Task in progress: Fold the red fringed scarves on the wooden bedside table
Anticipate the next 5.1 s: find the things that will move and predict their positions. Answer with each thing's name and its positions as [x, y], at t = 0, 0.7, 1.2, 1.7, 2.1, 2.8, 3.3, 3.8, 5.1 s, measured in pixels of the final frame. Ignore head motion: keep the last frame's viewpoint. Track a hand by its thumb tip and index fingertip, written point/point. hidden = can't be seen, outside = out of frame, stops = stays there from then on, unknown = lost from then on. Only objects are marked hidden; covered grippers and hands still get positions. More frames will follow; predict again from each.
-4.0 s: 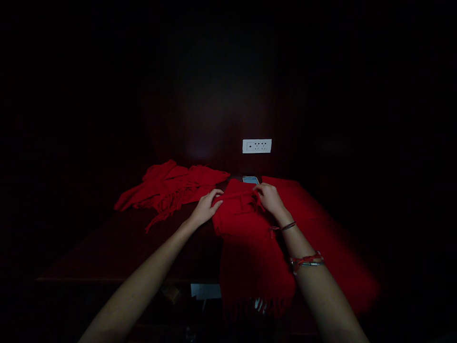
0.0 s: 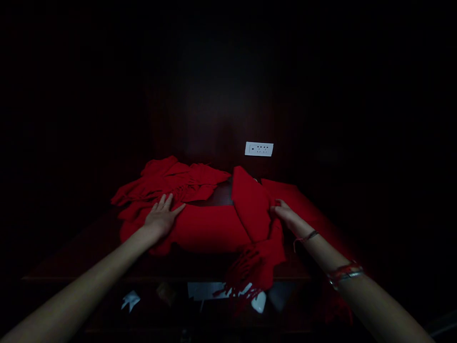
red fringed scarf: [218, 227] [211, 229] [210, 230] [199, 220] [189, 225] [188, 222] [188, 219] [190, 231] [200, 198]
left hand: [177, 218]/[187, 205] [193, 230]/[193, 217] [218, 226]/[216, 212] [184, 218]/[186, 210] [225, 219]/[222, 208] [234, 212]/[230, 202] [227, 210]/[221, 202] [213, 223]/[208, 218] [213, 166]/[209, 170]
right hand: [271, 207]/[274, 197] [267, 202]/[261, 197] [241, 224]/[242, 213] [283, 198]/[285, 188] [249, 211]/[246, 209] [280, 193]/[277, 179] [278, 189]/[282, 178] [285, 194]/[288, 182] [277, 188]/[276, 188]

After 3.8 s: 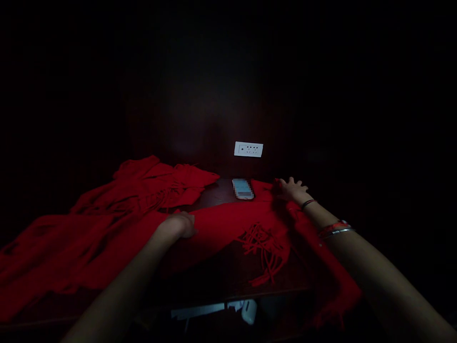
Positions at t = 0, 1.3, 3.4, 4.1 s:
red fringed scarf: [171, 243] [183, 204] [193, 210] [192, 208]
left hand: [199, 232]/[194, 226] [198, 168]/[194, 172] [198, 190]/[199, 185] [237, 211]/[238, 205]
right hand: [276, 196]/[278, 183] [267, 191]/[267, 191] unknown

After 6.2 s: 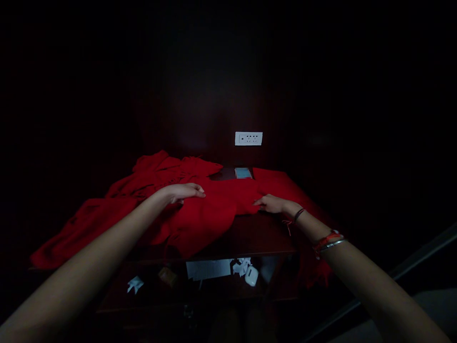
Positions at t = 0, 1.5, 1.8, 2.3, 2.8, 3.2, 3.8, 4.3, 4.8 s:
red fringed scarf: [193, 214] [220, 210] [228, 212] [230, 209] [232, 210] [237, 208] stops
left hand: [204, 195]/[203, 196] [233, 190]/[230, 192] [241, 185]/[240, 182] [240, 182]/[245, 178] [246, 179]/[246, 175] [246, 169]/[250, 169] [246, 167]/[247, 166] [242, 183]/[242, 176] [241, 189]/[242, 183]
right hand: [260, 207]/[252, 210] [250, 193]/[251, 194] [263, 191]/[265, 191] [260, 188]/[260, 179] [257, 191]/[259, 189] [270, 189]/[268, 189] [269, 186]/[269, 183] [271, 187]/[272, 179] [266, 189]/[267, 179]

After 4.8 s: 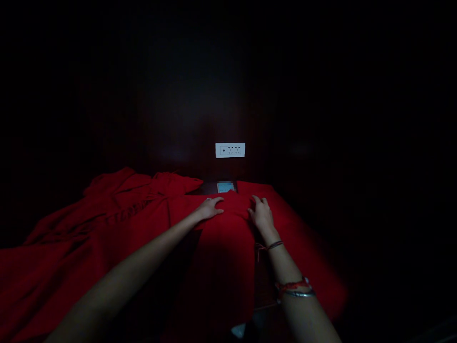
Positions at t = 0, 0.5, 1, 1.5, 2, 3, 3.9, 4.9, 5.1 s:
red fringed scarf: [218, 231] [214, 233] [210, 244] [193, 246] [181, 252] [183, 223] [185, 254] [222, 241] [225, 247]
left hand: [223, 210]/[225, 202] [206, 223]/[212, 210] [211, 233]/[207, 212] [190, 247]/[195, 233] [173, 253]/[185, 242] [153, 239]/[148, 215] unknown
right hand: [252, 209]/[253, 196] [250, 214]/[247, 197] [231, 218]/[230, 206] unknown

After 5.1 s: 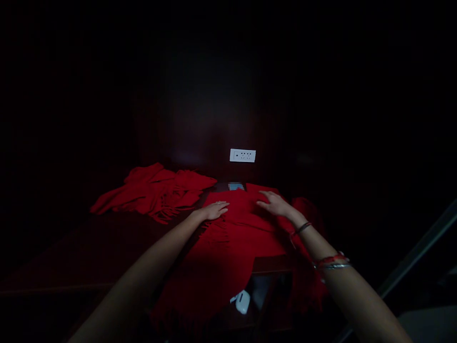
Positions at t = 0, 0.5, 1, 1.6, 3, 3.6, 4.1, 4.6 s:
red fringed scarf: [236, 233] [228, 234] [228, 238] [227, 235] [219, 229] [215, 238] [218, 235] [220, 233]
left hand: [227, 210]/[228, 204] [218, 208]/[216, 200] [220, 212]/[219, 204] [219, 213]/[221, 204] [220, 212]/[220, 203] [217, 211]/[216, 203] [218, 208]/[219, 201] [216, 219]/[214, 203]
right hand: [263, 204]/[261, 192] [251, 209]/[251, 207] [279, 205]/[280, 206] [281, 229]/[273, 223] [277, 205]/[276, 203] [237, 206]/[235, 201] [243, 203]/[246, 202] [269, 199]/[268, 197]

